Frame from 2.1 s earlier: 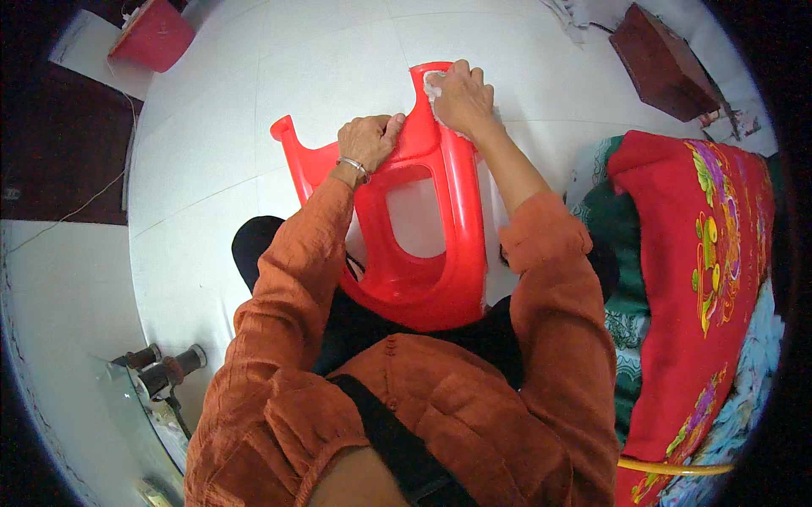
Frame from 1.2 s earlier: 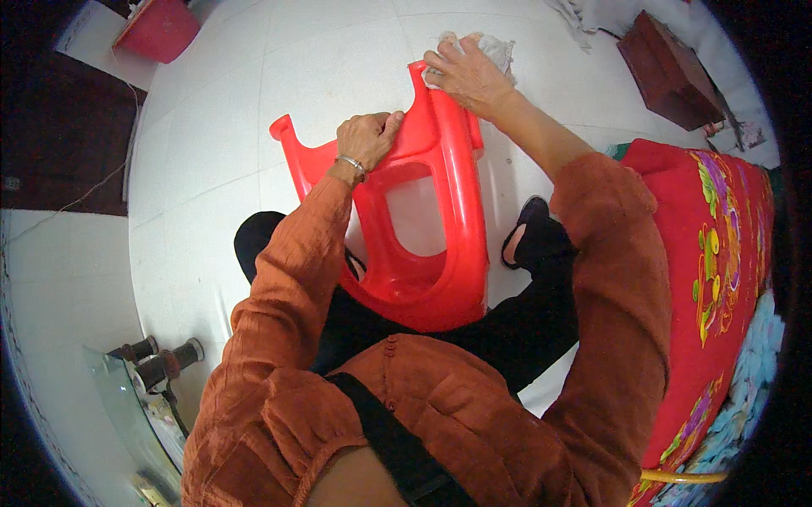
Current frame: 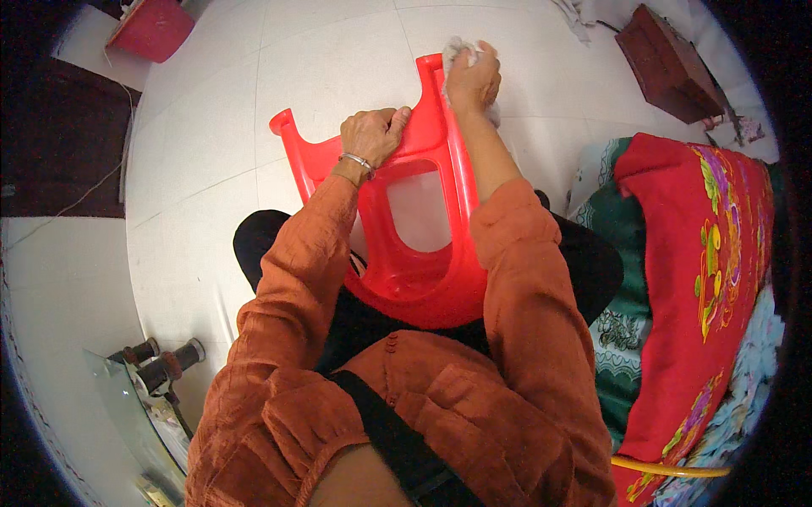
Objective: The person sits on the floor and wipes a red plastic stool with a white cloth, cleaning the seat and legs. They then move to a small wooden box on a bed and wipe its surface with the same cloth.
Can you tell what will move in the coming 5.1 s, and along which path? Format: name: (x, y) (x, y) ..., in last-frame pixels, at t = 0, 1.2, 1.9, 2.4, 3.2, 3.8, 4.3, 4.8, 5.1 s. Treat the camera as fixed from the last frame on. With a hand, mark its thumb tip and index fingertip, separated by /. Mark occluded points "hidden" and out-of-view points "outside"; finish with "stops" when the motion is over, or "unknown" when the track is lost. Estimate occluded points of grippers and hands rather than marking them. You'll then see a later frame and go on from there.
red plastic stool: (412, 209) (415, 209) (414, 206) (417, 205) (413, 206) (413, 209) (411, 204) (417, 204) (416, 176)
white cloth: (458, 56) (472, 129) (477, 131) (447, 120) (470, 216) (472, 250) (511, 151) (498, 218) (551, 144)
left hand: (408, 110)/(393, 126) (402, 107)/(385, 125) (399, 106)/(384, 121) (404, 100)/(389, 118) (415, 101)/(399, 117) (413, 102)/(398, 115) (446, 271)/(441, 264) (453, 284)/(432, 281) (432, 204)/(408, 209)
right hand: (463, 55)/(477, 50) (475, 133)/(475, 120) (469, 115)/(472, 110) (449, 130)/(445, 112) (476, 218)/(470, 205) (477, 258)/(473, 246) (537, 114)/(526, 103) (490, 208)/(498, 174) (569, 134)/(573, 114)

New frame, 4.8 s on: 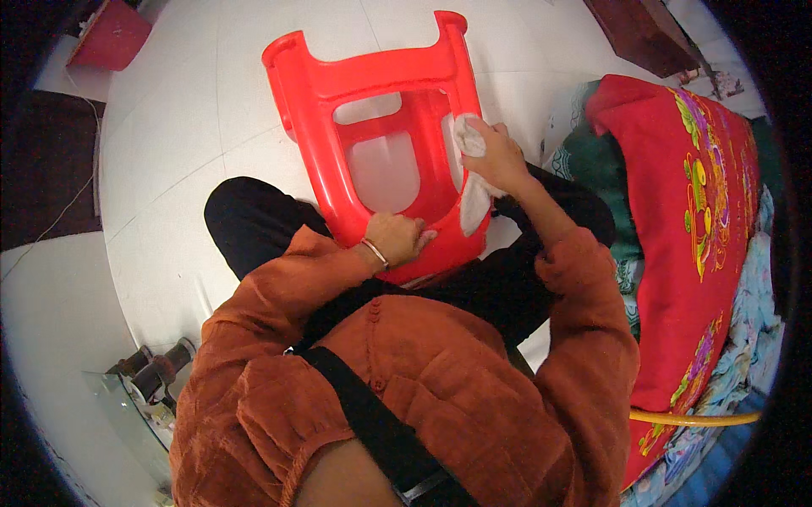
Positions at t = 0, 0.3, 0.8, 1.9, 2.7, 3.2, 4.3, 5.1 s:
red plastic stool: (387, 158) (380, 124) (399, 125) (377, 134) (363, 123) (375, 112) (366, 39) (327, 41)
white cloth: (473, 165) (517, 77) (467, 41) (423, 88) (484, 91) (517, 78) (491, 82) (379, 76)
left hand: (434, 236)/(411, 236) (399, 149)/(375, 159) (381, 135)/(366, 162) (372, 154)/(363, 179) (300, 165)/(320, 183) (263, 132)/(282, 156) outside/(289, 7) (256, 0)/(277, 19)
right hand: (463, 155)/(468, 121) (534, 63)/(537, 48) (462, 40)/(457, 25) (430, 113)/(418, 88) (497, 110)/(480, 84) (525, 79)/(510, 67) (508, 65)/(491, 49) (384, 73)/(413, 71)

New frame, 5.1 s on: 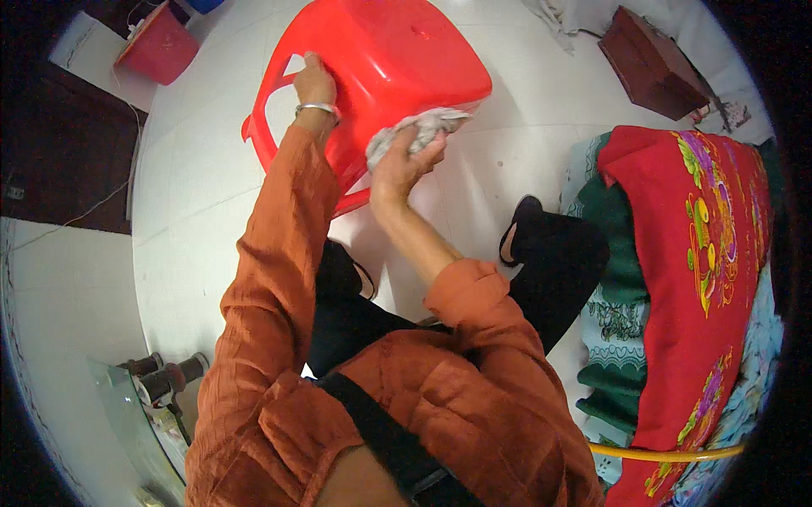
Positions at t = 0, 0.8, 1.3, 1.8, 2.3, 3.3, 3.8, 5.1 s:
red plastic stool: (368, 95) (405, 106) (403, 119) (392, 109) (391, 113) (374, 135) (347, 137) (366, 138)
white cloth: (412, 133) (463, 70) (496, 79) (435, 96) (429, 96) (457, 118) (389, 141) (418, 109)
left hand: (308, 50)/(324, 69) (324, 102)/(349, 95) (323, 121)/(349, 116) (319, 118)/(344, 107) (315, 118)/(340, 112) (369, 179)/(398, 184) (275, 160)/(311, 136) (274, 159)/(314, 139)
right hand: (417, 130)/(442, 129) (455, 75)/(475, 66) (495, 72)/(506, 72) (427, 103)/(444, 89) (425, 102)/(443, 89) (466, 92)/(469, 89) (381, 148)/(398, 131) (409, 118)/(426, 107)

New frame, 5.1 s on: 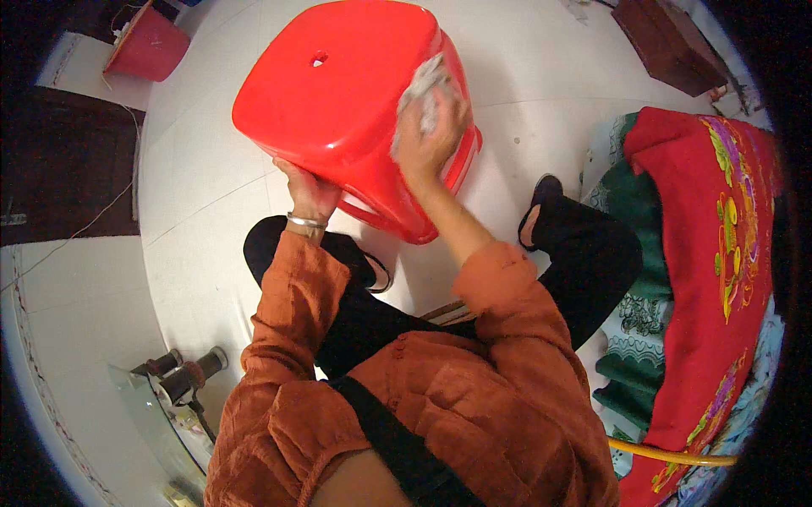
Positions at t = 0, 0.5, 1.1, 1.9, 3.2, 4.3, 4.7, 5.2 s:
red plastic stool: (368, 124) (366, 115) (338, 113) (327, 116) (347, 119) (321, 124) (317, 118) (316, 131)
white cloth: (424, 91) (459, 100) (422, 120) (366, 124) (444, 97) (394, 112) (388, 106) (393, 101)
left hand: (267, 158)/(312, 129) (260, 119)/(283, 115) (316, 144)/(359, 116) (252, 162)/(286, 128) (249, 164)/(266, 158) (287, 144)/(330, 117) (275, 140)/(318, 113) (263, 164)/(304, 118)
right hand: (415, 102)/(433, 88) (460, 71)/(466, 66) (418, 110)/(431, 101) (358, 128)/(372, 111) (440, 64)/(454, 62) (378, 118)/(395, 100) (370, 119)/(393, 96) (384, 98)/(397, 78)

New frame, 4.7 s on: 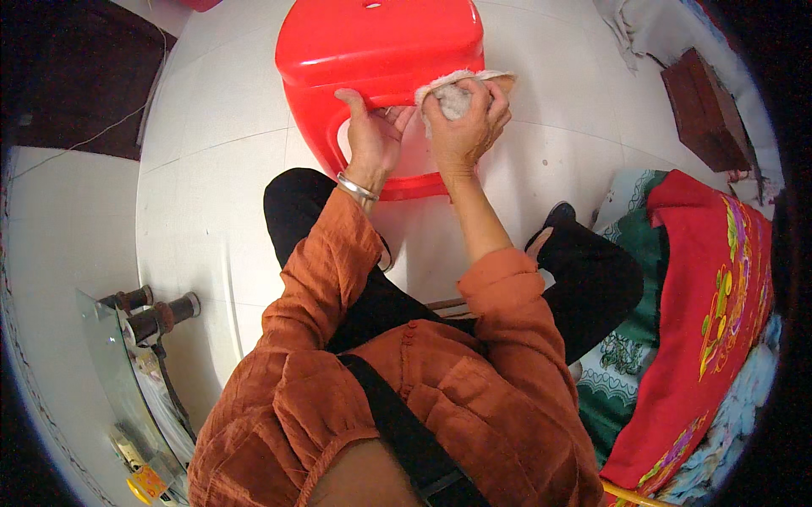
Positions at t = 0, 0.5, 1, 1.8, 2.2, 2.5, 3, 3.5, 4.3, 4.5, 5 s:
red plastic stool: (381, 82) (373, 95) (385, 101) (423, 102) (427, 100) (426, 103) (399, 92) (381, 94) (413, 98) (405, 93) (412, 90)
white cloth: (457, 94) (462, 90) (463, 111) (526, 92) (528, 106) (526, 108) (506, 123) (461, 91) (510, 72) (497, 74) (500, 70)
left hand: (333, 90)/(380, 78) (310, 112)/(363, 78) (308, 107)/(361, 84) (334, 100)/(385, 91) (328, 66)/(359, 71) (383, 144)/(404, 155) (325, 120)/(371, 88) (321, 124)/(364, 98) (330, 113)/(375, 96) (330, 108)/(374, 90) (336, 90)/(381, 75)
right hand: (434, 99)/(465, 85) (455, 84)/(472, 70) (469, 105)/(485, 87) (525, 93)/(537, 84) (536, 70)/(532, 69) (536, 80)/(536, 76) (520, 101)/(530, 99) (461, 89)/(474, 74) (514, 54)/(520, 52) (494, 72)/(502, 67) (494, 70)/(504, 63)

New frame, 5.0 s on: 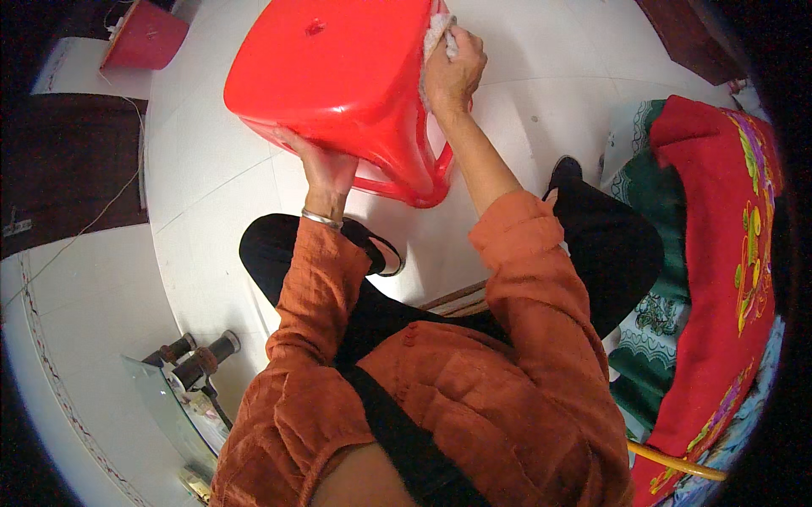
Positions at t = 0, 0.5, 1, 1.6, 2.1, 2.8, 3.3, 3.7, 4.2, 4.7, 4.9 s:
red plastic stool: (349, 96) (322, 101) (326, 100) (335, 93) (374, 94) (400, 100) (400, 114) (397, 111) (387, 105) stops
white cloth: (436, 41) (414, 152) (422, 175) (449, 154) (441, 176) (486, 150) (476, 118) (462, 126) (463, 108) (480, 86) (464, 119)
left hand: (269, 129)/(317, 91) (224, 128)/(265, 82) (248, 102)/(294, 58) (335, 53)/(374, 48) (414, 85)/(449, 100) (382, 157)/(357, 131) (385, 94)/(363, 91) (372, 67)/(351, 78) (350, 67)/(339, 71) (346, 72)/(337, 76) (357, 76)/(346, 79)
right hand: (429, 44)/(439, 32) (413, 156)/(415, 138) (413, 175)/(423, 156) (442, 161)/(448, 147) (439, 147)/(445, 146) (514, 129)/(495, 122) (460, 120)/(481, 102) (441, 130)/(468, 111) (446, 112)/(480, 91) (458, 89)/(503, 75) (449, 112)/(501, 99)

